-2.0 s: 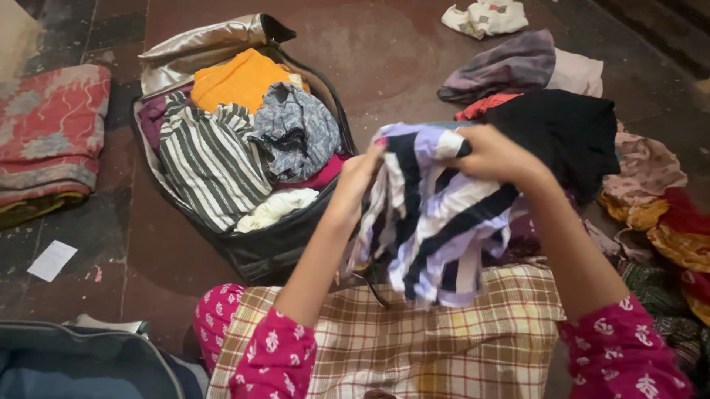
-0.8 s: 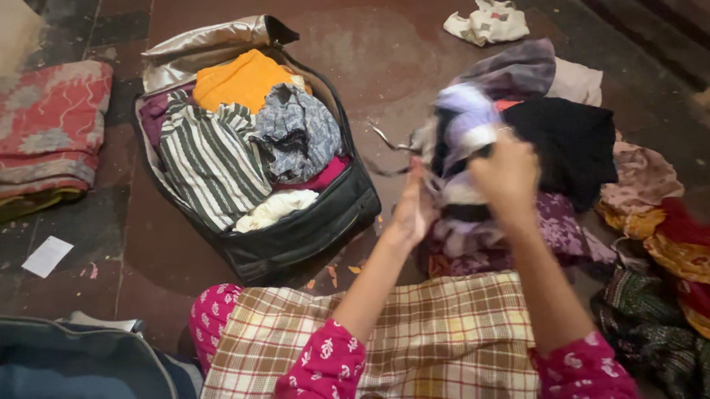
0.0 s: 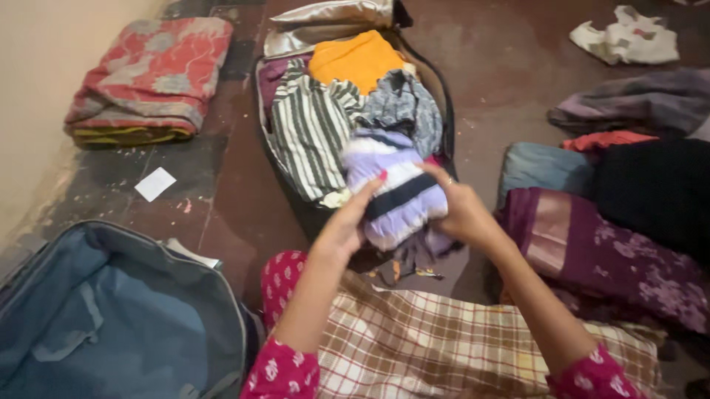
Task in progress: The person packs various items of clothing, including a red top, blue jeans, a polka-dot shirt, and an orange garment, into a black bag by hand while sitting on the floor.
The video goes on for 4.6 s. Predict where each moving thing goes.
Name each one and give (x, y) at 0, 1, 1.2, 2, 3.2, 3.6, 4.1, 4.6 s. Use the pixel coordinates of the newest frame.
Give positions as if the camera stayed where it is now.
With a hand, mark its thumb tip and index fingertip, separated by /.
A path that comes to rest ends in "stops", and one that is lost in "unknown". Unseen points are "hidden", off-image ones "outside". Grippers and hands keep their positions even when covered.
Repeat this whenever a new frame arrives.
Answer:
lavender, black and white striped garment: (397, 194) (333, 50) (332, 70) (331, 78) (325, 78) stops
folded black garment: (655, 197) (655, 197) (655, 197) (655, 197) (655, 197) (655, 197) (694, 170) (610, 240)
left hand: (379, 178)/(394, 177) (335, 62)/(319, 46) (350, 82)/(335, 56) (350, 96)/(334, 73) (495, 236)/(500, 203) (571, 321)/(588, 260) (566, 323)/(586, 263) (619, 329)/(581, 318)
right hand: (429, 217)/(419, 161) (360, 55)/(351, 51) (351, 62)/(356, 52) (346, 89)/(353, 69) (602, 236)/(638, 200) (618, 242)/(649, 187) outside (586, 296)/(590, 250)

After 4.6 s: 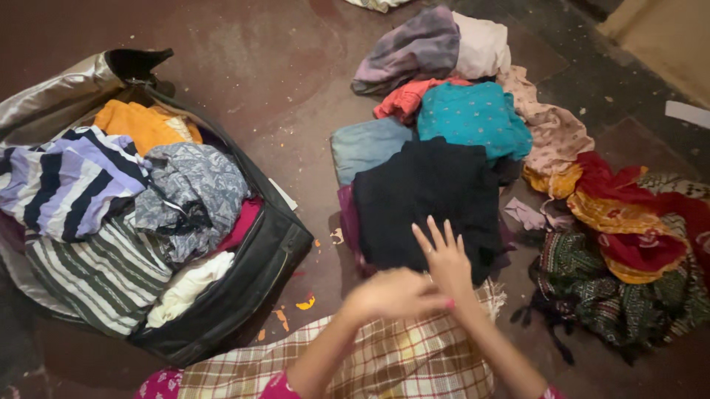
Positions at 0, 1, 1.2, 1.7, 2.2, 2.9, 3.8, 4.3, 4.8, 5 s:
teal dotted garment: (473, 117) (473, 117) (459, 97) (528, 60) (399, 211) (400, 245) stops
coral red garment: (413, 96) (413, 96) (413, 96) (413, 96) (413, 96) (413, 96) (411, 91) (456, 100) (456, 174) (389, 230)
left hand: (449, 302)/(429, 294) (439, 216)/(424, 178) (451, 219)/(423, 177) (458, 213)/(423, 172) (351, 196)/(372, 186) (412, 182)/(399, 162) (437, 191)/(413, 161) (442, 187)/(396, 149) (397, 156)/(398, 125) (374, 150)/(389, 133)
right hand: (433, 262)/(417, 224) (417, 149)/(459, 107) (430, 141)/(461, 104) (556, 83)/(561, 69) (459, 233)/(418, 196) (422, 116)/(420, 82) (438, 90)/(442, 87) (520, 101)/(518, 82) (583, 127)/(625, 94) (457, 163)/(512, 112)

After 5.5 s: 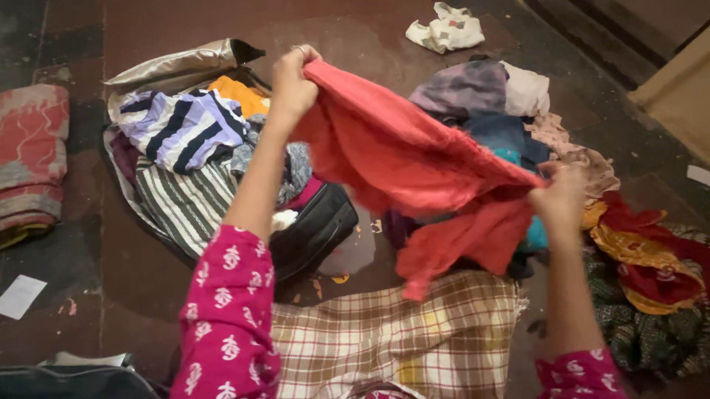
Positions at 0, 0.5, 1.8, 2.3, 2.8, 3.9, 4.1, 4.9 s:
coral red garment: (427, 172) (457, 139) (418, 259) (412, 269) (414, 255) (288, 155) (286, 160) (305, 177)
left hand: (312, 75)/(321, 60) (275, 89)/(280, 72) (387, 258)/(382, 262) (354, 252)/(362, 249) (373, 222)/(377, 192) (171, 70)/(164, 54) (177, 87)/(165, 74) (322, 136)/(302, 80)
right hand: (544, 188)/(548, 164) (613, 194)/(616, 174) (414, 262)/(418, 219) (408, 275)/(404, 270) (410, 231)/(409, 245) (370, 94)/(366, 47) (396, 78)/(385, 53) (311, 121)/(314, 50)

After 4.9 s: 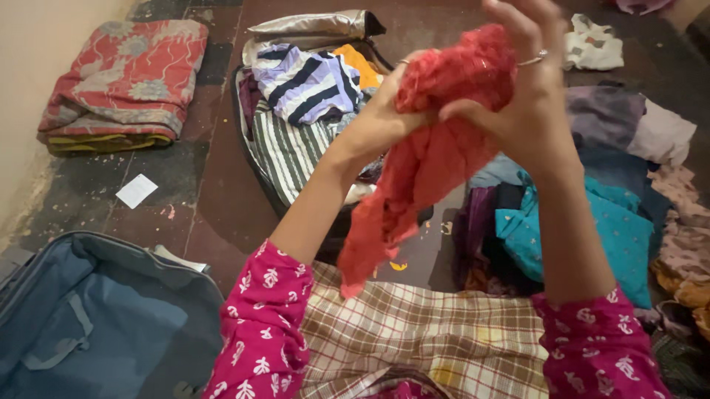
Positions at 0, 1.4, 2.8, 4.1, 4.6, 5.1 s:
coral red garment: (433, 144) (386, 153) outside (341, 37) (353, 36) (353, 36)
black bag with silver-lined lid: (327, 139) (327, 139) (327, 139) (327, 139) (347, 85) (352, 89)
left hand: (442, 117)/(440, 59) (346, 123)/(405, 133) (323, 102)/(319, 91) (348, 66)/(324, 56) (352, 73)/(329, 64) (358, 71)/(331, 45)
right hand: (450, 95)/(484, 26) (386, 191)/(397, 161) (364, 56)/(373, 5) (368, 61)/(375, 56) (377, 34)/(397, 27) (396, 1)/(406, 9)

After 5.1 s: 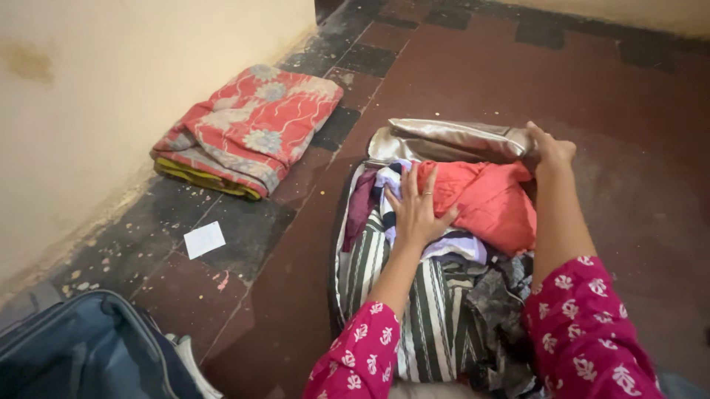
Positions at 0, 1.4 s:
black bag with silver-lined lid: (449, 266) (445, 364)
left hand: (459, 207)/(434, 167) (352, 213)/(352, 213)
right hand: (530, 126)/(540, 135) (540, 265)/(543, 248)

